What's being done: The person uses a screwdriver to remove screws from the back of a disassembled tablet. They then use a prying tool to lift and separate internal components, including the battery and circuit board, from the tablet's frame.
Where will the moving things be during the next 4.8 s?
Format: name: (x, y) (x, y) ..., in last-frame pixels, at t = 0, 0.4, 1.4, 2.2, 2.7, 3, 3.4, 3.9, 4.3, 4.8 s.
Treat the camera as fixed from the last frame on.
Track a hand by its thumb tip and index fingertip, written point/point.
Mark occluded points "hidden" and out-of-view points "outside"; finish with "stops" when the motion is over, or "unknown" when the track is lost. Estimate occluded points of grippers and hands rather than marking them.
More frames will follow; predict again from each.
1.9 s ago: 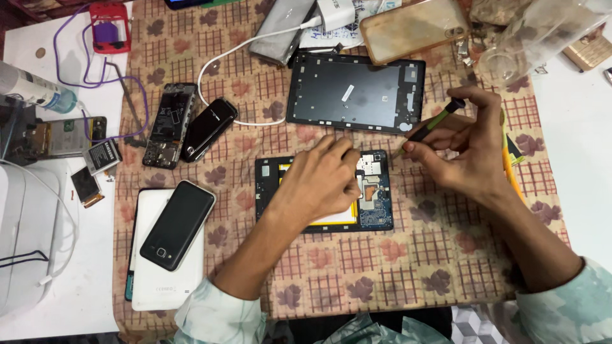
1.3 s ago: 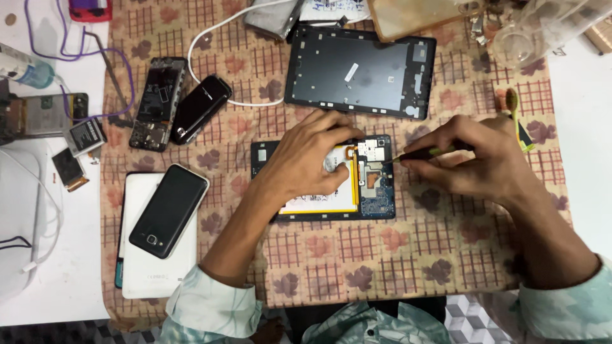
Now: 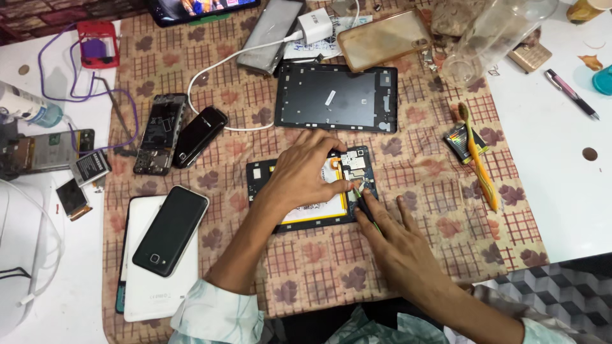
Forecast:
black and green screwdriver: (368, 212) (417, 174) (379, 160) (384, 163) (391, 158) (375, 147) (383, 152) (381, 163) (398, 166) (415, 179)
small metal shield plate: (355, 161) (356, 157) (316, 140) (339, 166) (333, 167) (337, 170) (338, 170) (340, 169) (297, 141) (295, 141)
left hand: (352, 189)/(341, 153) (345, 158)/(344, 144) (305, 133)/(320, 130) (349, 188)/(330, 156) (342, 178)/(340, 157) (350, 197)/(337, 170) (352, 203)/(337, 163) (340, 185)/(338, 156) (297, 152)/(285, 131) (350, 193)/(342, 172)
right hand: (383, 243)/(361, 210) (415, 204)/(404, 186) (358, 211)/(365, 172) (361, 209)/(373, 172) (364, 206)/(378, 174) (363, 207)/(378, 175) (365, 209)/(373, 171) (361, 217)/(369, 179) (378, 194)/(381, 179) (414, 173)/(407, 161)

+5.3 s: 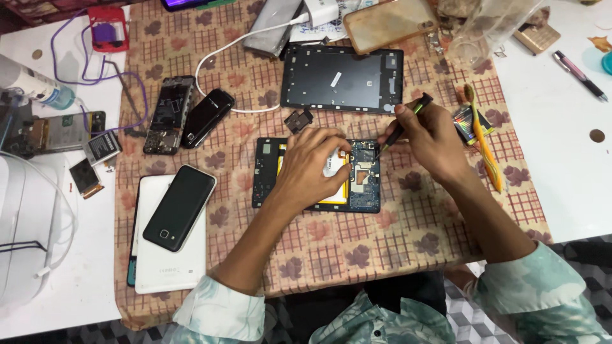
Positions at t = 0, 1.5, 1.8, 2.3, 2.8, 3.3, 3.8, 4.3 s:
black and green screwdriver: (402, 126) (421, 118) (400, 136) (411, 122) (408, 120) (406, 123) (390, 145) (384, 158)
left hand: (346, 167)/(344, 152) (365, 218)/(356, 155) (365, 219)/(361, 155) (344, 168)/(341, 156) (345, 167)/(342, 155) (344, 168)/(343, 154) (348, 167)/(344, 154) (351, 166)/(345, 151)
right hand: (401, 104)/(393, 123) (437, 86)/(423, 101) (381, 147)/(378, 140) (395, 142)/(387, 141) (388, 139)/(383, 137) (387, 141)/(381, 139) (372, 163)/(383, 138) (373, 190)/(370, 144)

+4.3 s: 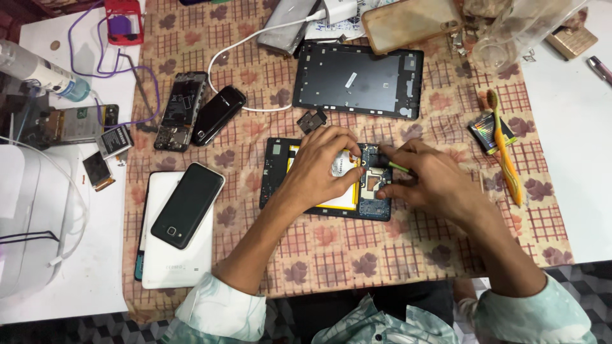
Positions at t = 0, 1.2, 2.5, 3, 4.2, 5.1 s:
black and green screwdriver: (395, 165) hidden (389, 144) (382, 141) (427, 88) (358, 118)
small metal shield plate: (312, 120) (312, 120) (312, 120) (312, 120) (312, 120) (324, 124)
left hand: (360, 172)/(354, 157) (362, 168)/(362, 139) (356, 179)/(361, 135) (359, 176)/(360, 134) (358, 180)/(364, 139) (316, 132)/(314, 105)
right hand: (382, 198)/(381, 150) (386, 195)/(385, 151) (366, 172)/(377, 148) (367, 171)/(374, 149) (397, 100)/(400, 95) (340, 132)/(345, 113)

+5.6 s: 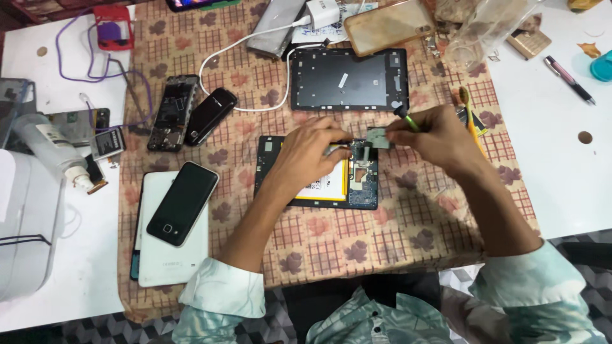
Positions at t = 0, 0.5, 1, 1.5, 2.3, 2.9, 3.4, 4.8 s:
black and green screwdriver: (409, 120) (409, 122) (394, 134) (390, 135) (386, 145) (400, 121) (375, 114) (392, 86)
small metal shield plate: (379, 138) (371, 138) (363, 149) (361, 151) (362, 152) (357, 149) stops
left hand: (348, 155)/(346, 140) (348, 148)/(347, 140) (350, 147)/(349, 139) (356, 172)/(349, 138) (355, 169)/(351, 152) (352, 166)/(340, 154) (343, 155)/(342, 150) (349, 165)/(346, 144)
right hand: (391, 136)/(388, 132) (388, 135)/(383, 134) (374, 150)/(382, 148) (372, 148)/(380, 140) (373, 156)/(374, 140) (384, 129)/(388, 119) (371, 116)/(364, 109) (377, 99)/(406, 80)

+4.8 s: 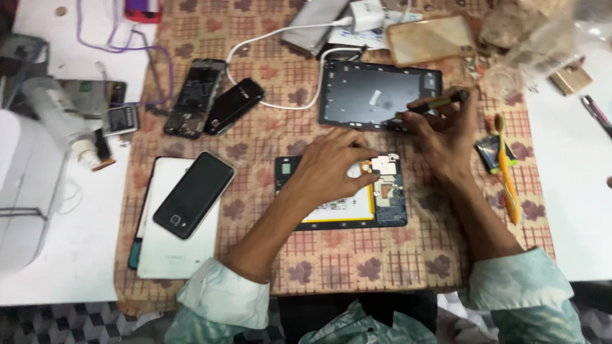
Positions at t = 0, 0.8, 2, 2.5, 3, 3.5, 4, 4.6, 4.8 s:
black and green screwdriver: (428, 106) (432, 180) (414, 194) (394, 190) (395, 187) (397, 193) (402, 188) (397, 192) (389, 193)
left hand: (375, 180)/(374, 158) (375, 189)/(376, 157) (375, 204)/(374, 157) (384, 196)/(376, 156) (373, 198)/(374, 155) (387, 197)/(375, 155) (379, 198)/(376, 156) stops
right hand: (411, 117)/(444, 102) (414, 187)/(444, 172) (396, 209)/(432, 188) (384, 208)/(402, 175) (391, 216)/(416, 183) (393, 205)/(398, 183) (397, 206)/(428, 172) (393, 215)/(403, 181) (381, 208)/(407, 181)

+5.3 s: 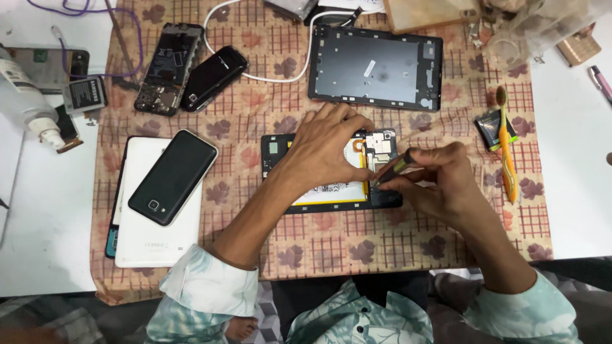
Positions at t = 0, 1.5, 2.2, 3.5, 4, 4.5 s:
black and green screwdriver: (394, 169) (414, 77) (458, 155) (423, 103) (446, 114) (457, 190)
right hand: (391, 186)/(393, 177) (404, 86)/(451, 68) (451, 161)/(506, 149) (418, 110)/(464, 91) (441, 122)/(488, 108) (452, 197)/(502, 188)

